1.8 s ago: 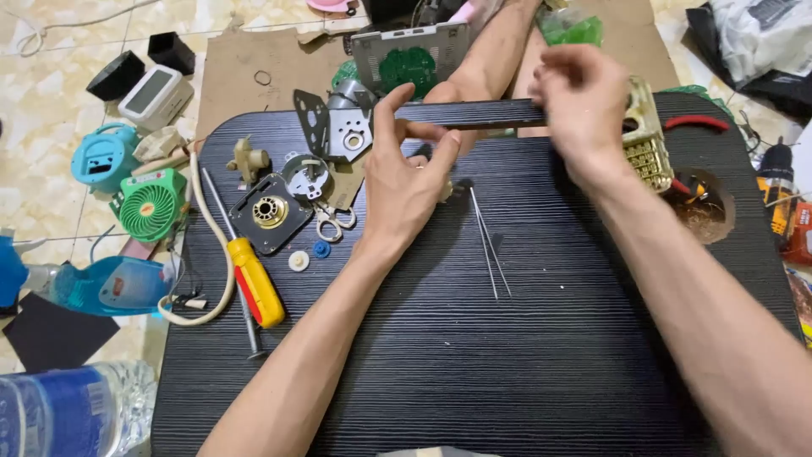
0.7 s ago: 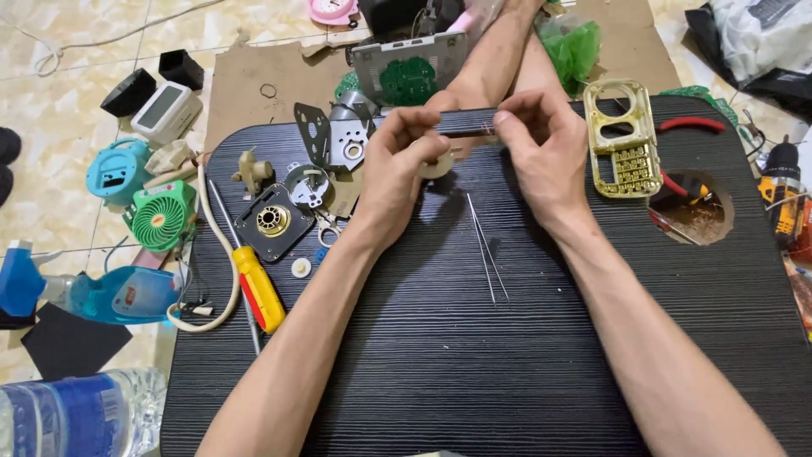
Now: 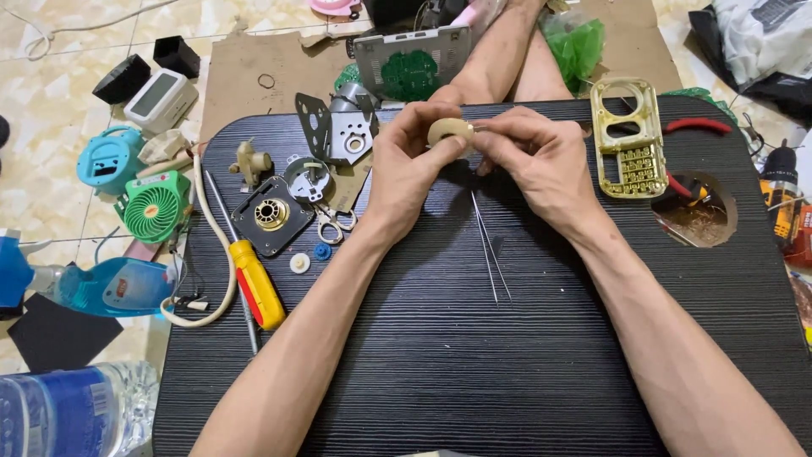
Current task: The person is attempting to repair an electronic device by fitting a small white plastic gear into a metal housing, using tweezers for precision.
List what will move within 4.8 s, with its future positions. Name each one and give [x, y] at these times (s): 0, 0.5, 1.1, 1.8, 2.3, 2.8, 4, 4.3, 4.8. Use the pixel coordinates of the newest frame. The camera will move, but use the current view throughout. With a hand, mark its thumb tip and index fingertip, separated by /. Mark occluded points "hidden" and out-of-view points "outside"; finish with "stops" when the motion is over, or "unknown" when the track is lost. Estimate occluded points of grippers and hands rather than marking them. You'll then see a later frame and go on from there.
cream plastic wire spool: [450, 135] [440, 148] [456, 186] [439, 177] [433, 190] stops
left hand: [471, 143]/[461, 110] [417, 117]/[415, 103] [491, 190]/[475, 127] [466, 158]/[457, 141] [469, 112]/[471, 96] [483, 139]/[475, 116] [429, 116]/[432, 81] [428, 103]/[426, 83] [426, 133]/[438, 106]
right hand: [474, 140]/[469, 128] [515, 102]/[504, 108] [532, 92]/[521, 93] [510, 129]/[511, 65] [496, 145]/[478, 90] [501, 148]/[489, 75] [493, 119]/[484, 97] [509, 113]/[495, 93] [458, 109]/[464, 113]

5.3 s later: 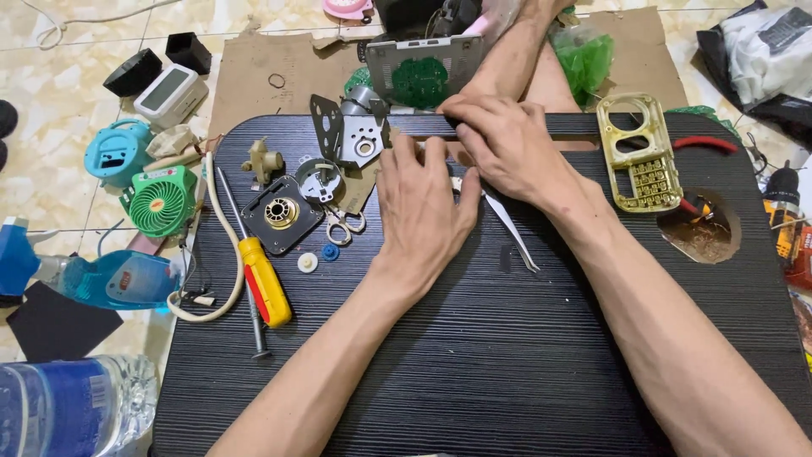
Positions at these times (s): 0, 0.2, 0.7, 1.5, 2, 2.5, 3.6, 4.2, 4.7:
cream plastic wire spool: [455, 187] [455, 187] [455, 187] [455, 187] [455, 187] [451, 187] [465, 145] [475, 143] [477, 143]
curved metal tweezers: [507, 223] [507, 223] [507, 223] [507, 223] [507, 223] [513, 228] [519, 244] stops
left hand: [473, 172]/[446, 158] [470, 177]/[443, 150] [467, 179]/[443, 156] [471, 177]/[439, 158] [482, 177]/[443, 158] [475, 196]/[443, 167] [443, 132]/[473, 99] [463, 120]/[460, 105] [471, 125]/[460, 113]
right hand: [462, 130]/[443, 111] [464, 121]/[447, 108] [476, 145]/[431, 147] [449, 121]/[452, 94] [478, 117]/[470, 113] [499, 203]/[492, 166] [506, 145]/[492, 142] [480, 168]/[496, 138] [497, 145]/[495, 147]

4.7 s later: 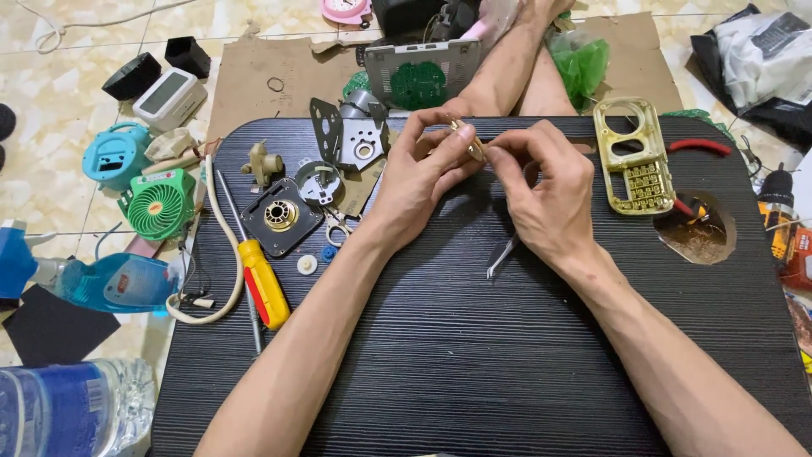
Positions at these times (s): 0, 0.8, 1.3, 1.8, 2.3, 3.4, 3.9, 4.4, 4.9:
cream plastic wire spool: [469, 142] [464, 141] [465, 143] [463, 135] [473, 144] [492, 156] [462, 149] [439, 139] [453, 158]
left hand: [465, 125]/[454, 113] [454, 131]/[460, 108] [464, 133]/[463, 114] [479, 142]/[467, 114] [464, 129]/[462, 117] [488, 151]/[486, 137] [483, 159]/[470, 128] [459, 145]/[446, 121] [471, 166]/[465, 137]
right hand: [491, 144]/[489, 146] [464, 163]/[478, 146] [482, 148]/[483, 149] [491, 141]/[492, 143] [514, 131]/[511, 142] [565, 98]/[571, 107] [589, 86]/[589, 94] [524, 135]/[516, 149] [585, 68]/[561, 76]

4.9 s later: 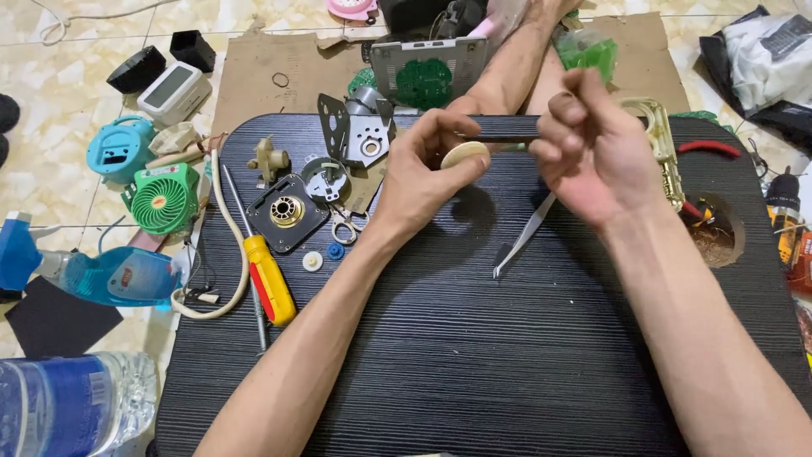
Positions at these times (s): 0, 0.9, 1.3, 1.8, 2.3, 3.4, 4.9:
right hand: [601, 67]/[576, 75] [583, 74]/[561, 115] [509, 121]/[522, 144] [587, 76]/[563, 117] [494, 139]/[504, 151] [549, 101]/[522, 113] [532, 113]/[519, 112]

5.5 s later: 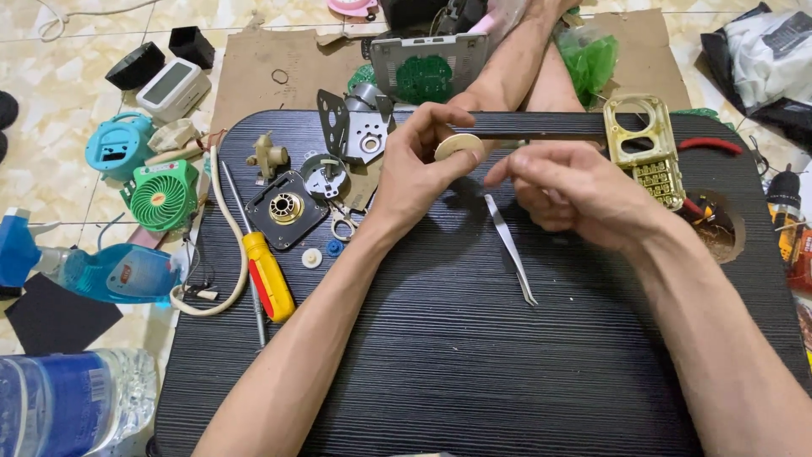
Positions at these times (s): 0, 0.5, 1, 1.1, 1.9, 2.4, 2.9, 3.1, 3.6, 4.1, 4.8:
cream plastic wire spool: [459, 149] [468, 155] [459, 156] [465, 159] [469, 170] [468, 163] [457, 152] [459, 170] [454, 158] [452, 160] [460, 162]
left hand: [475, 157]/[470, 120] [486, 166]/[482, 128] [476, 167]/[469, 132] [477, 168]/[472, 134] [479, 180]/[481, 141] [474, 156]/[474, 137] [471, 164]/[463, 131] [465, 171]/[466, 133] [462, 165]/[454, 119] [459, 160]/[446, 117] [465, 167]/[457, 123]
right hand: [515, 158]/[499, 176] [605, 91]/[587, 85] [495, 191]/[493, 200] [525, 134]/[516, 148] [552, 98]/[533, 96] [547, 103]/[525, 99] [570, 90]/[543, 90] [594, 78]/[569, 81] [491, 134]/[491, 142] [490, 143]/[481, 169] [579, 88]/[561, 87]

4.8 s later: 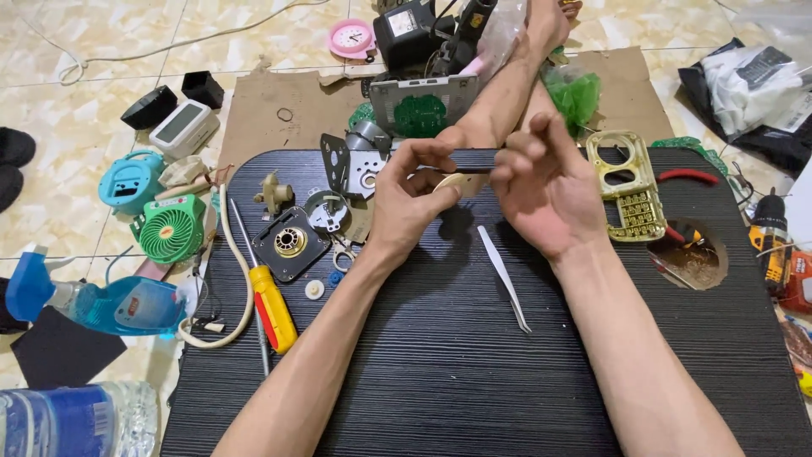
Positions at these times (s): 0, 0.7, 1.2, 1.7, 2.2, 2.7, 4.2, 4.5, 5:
cream plastic wire spool: [452, 185] [446, 210] [440, 206] [440, 206] [439, 199] [434, 192] [455, 193] [445, 178] [463, 161]
left hand: [456, 190]/[448, 149] [487, 190]/[464, 153] [455, 158]/[458, 160] [459, 159]/[461, 160] [467, 161]/[464, 169] [458, 156]/[424, 121] [459, 154]/[458, 159] [468, 162]/[447, 149] [466, 156]/[457, 147]
right hand: [560, 118]/[542, 117] [474, 160]/[460, 157] [486, 159]/[471, 148] [494, 141]/[489, 154] [476, 157]/[478, 150] [475, 162]/[462, 154] [469, 166]/[469, 139] [456, 180]/[443, 167] [479, 142]/[460, 155]

